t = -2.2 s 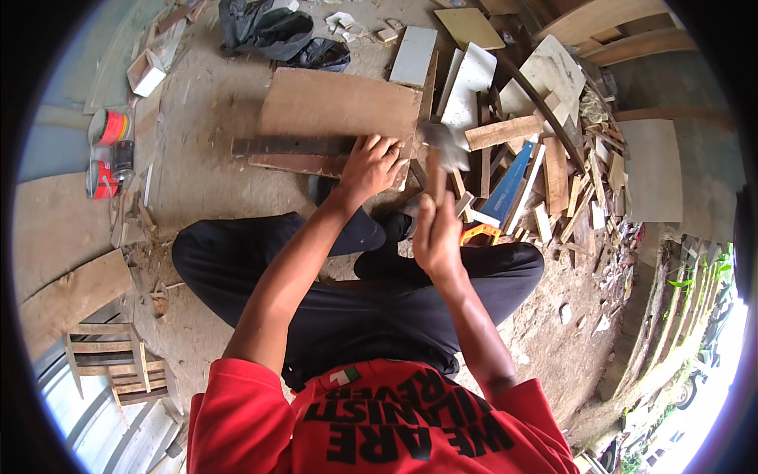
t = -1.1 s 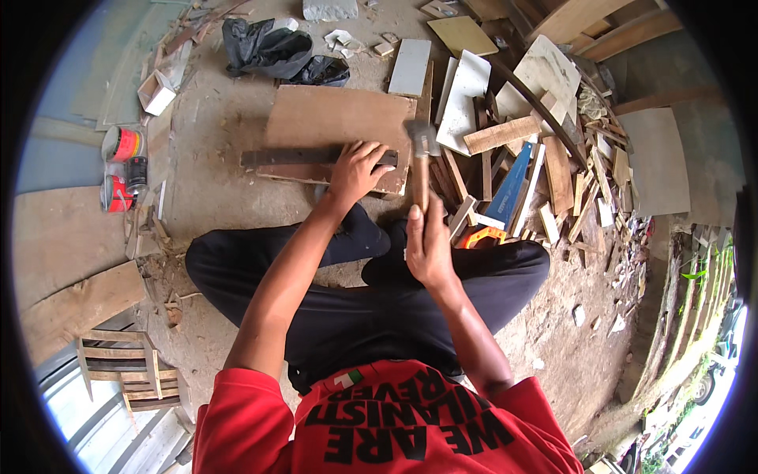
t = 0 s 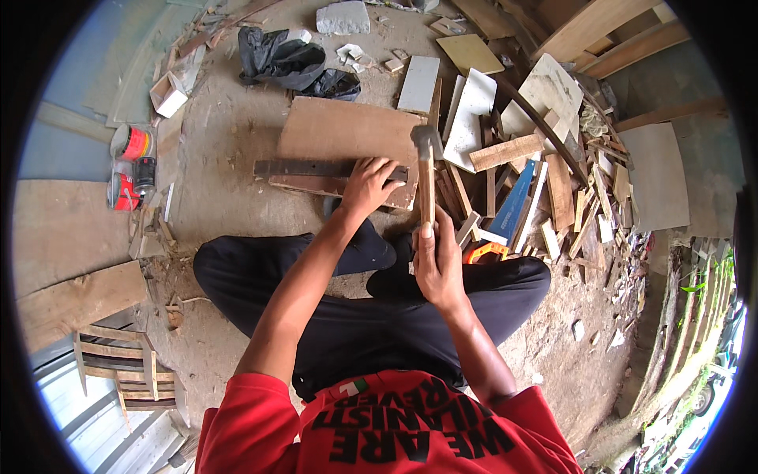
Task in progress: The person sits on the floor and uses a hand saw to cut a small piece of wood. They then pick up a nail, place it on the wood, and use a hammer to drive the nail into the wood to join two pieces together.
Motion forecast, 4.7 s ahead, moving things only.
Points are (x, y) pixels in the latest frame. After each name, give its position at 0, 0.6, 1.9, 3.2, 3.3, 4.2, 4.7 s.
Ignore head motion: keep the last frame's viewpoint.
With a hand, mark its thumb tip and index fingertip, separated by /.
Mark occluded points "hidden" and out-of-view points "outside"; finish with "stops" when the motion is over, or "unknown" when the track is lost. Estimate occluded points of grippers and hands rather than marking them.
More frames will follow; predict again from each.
claw hammer with wooden handle: (426, 180) (427, 190) (438, 186) (434, 195) (436, 192) (417, 195) (435, 186)
right hand: (425, 225)/(425, 208) (433, 229)/(428, 236) (440, 225)/(435, 232) (438, 233)/(441, 246) (439, 233)/(441, 243) (421, 230)/(432, 239) (436, 226)/(443, 235)

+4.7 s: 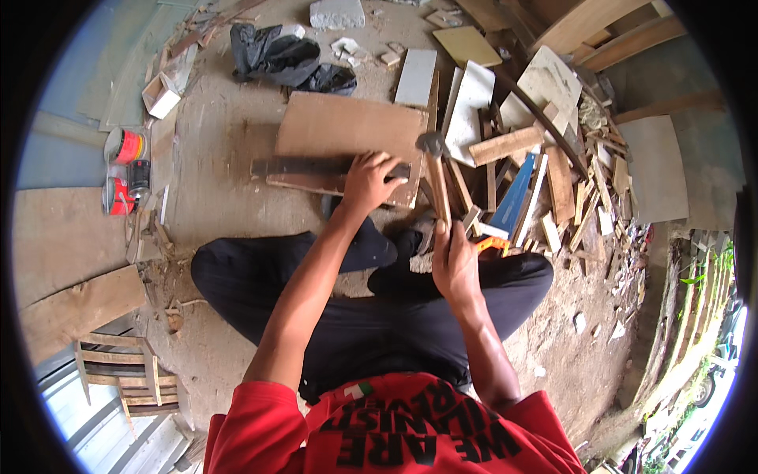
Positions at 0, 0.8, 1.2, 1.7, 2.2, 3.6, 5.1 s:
claw hammer with wooden handle: (437, 184) (449, 191) (432, 179) (432, 189) (442, 196) (433, 220) (438, 225)
long dark wooden strip: (329, 167) (329, 168) (328, 168) (329, 169) (328, 169) (323, 120) (479, 104)
left hand: (403, 179)/(398, 158) (402, 180)/(397, 159) (400, 181)/(396, 160) (402, 182)/(398, 162) (404, 182)/(398, 161) (351, 88)/(356, 82) (518, 22)/(510, 36)
right hand: (439, 225)/(445, 234) (445, 231)/(450, 239) (432, 223)/(441, 232) (436, 228)/(444, 233) (448, 231)/(449, 240) (427, 243)/(437, 237) (430, 240)/(436, 247)

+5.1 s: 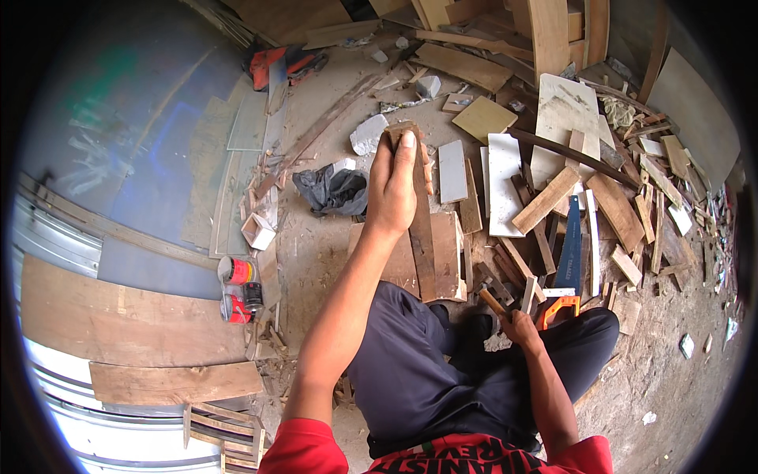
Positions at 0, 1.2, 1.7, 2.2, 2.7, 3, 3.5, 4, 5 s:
long dark wooden strip: (417, 213) (412, 242) (397, 246) (411, 239) (422, 236) (417, 237) (418, 227) (448, 236) (452, 223)
short brown wooden batten: (497, 286) (497, 286) (497, 286) (497, 286) (497, 286) (498, 288) (516, 249) (503, 213) (486, 241)
short wood piece with white face: (528, 295) (526, 304) (574, 281) (576, 278) (568, 288) stops
left hand: (403, 135)/(424, 138) (450, 179)/(446, 173) (433, 195)/(424, 183) (453, 188)/(438, 174) (474, 195)/(459, 169) (473, 192)/(461, 173) (449, 153)/(436, 149) (480, 161)/(482, 164) (499, 225)/(484, 188)
right hand: (501, 316)/(510, 321) (529, 283)/(538, 278) (599, 268)/(595, 269) (574, 269)/(589, 271) (524, 279)/(529, 274) (499, 300)/(506, 292) (541, 267)/(526, 262) (536, 253)/(523, 261) (469, 271)/(480, 243)

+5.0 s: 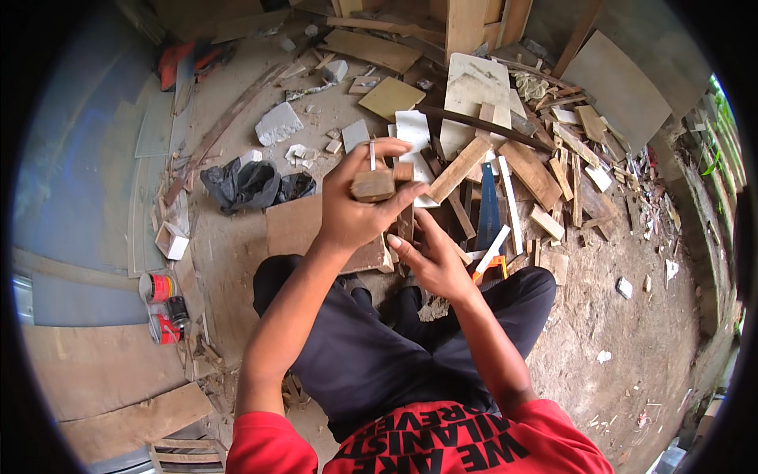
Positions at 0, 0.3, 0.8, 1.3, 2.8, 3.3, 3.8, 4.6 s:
long dark wooden strip: (371, 190) (359, 192) (340, 191) (324, 176) (285, 239) (288, 238) (272, 237) (283, 230)
short brown wooden batten: (405, 207) (410, 211) (413, 213) (403, 228) (333, 237) (336, 237) (348, 212) (362, 201)
left hand: (419, 186)/(400, 151) (420, 209)/(384, 153) (360, 152)/(360, 132) (342, 150)/(344, 141) (323, 243)/(317, 215) (324, 242)/(318, 217) (338, 224)/(330, 199) (363, 213)/(354, 188)
right hand: (392, 239)/(399, 211) (402, 240)/(407, 211) (409, 245)/(407, 216) (433, 204)/(390, 211) (339, 250)/(344, 222) (341, 252)/(342, 224) (348, 233)/(350, 212) (366, 222)/(362, 201)

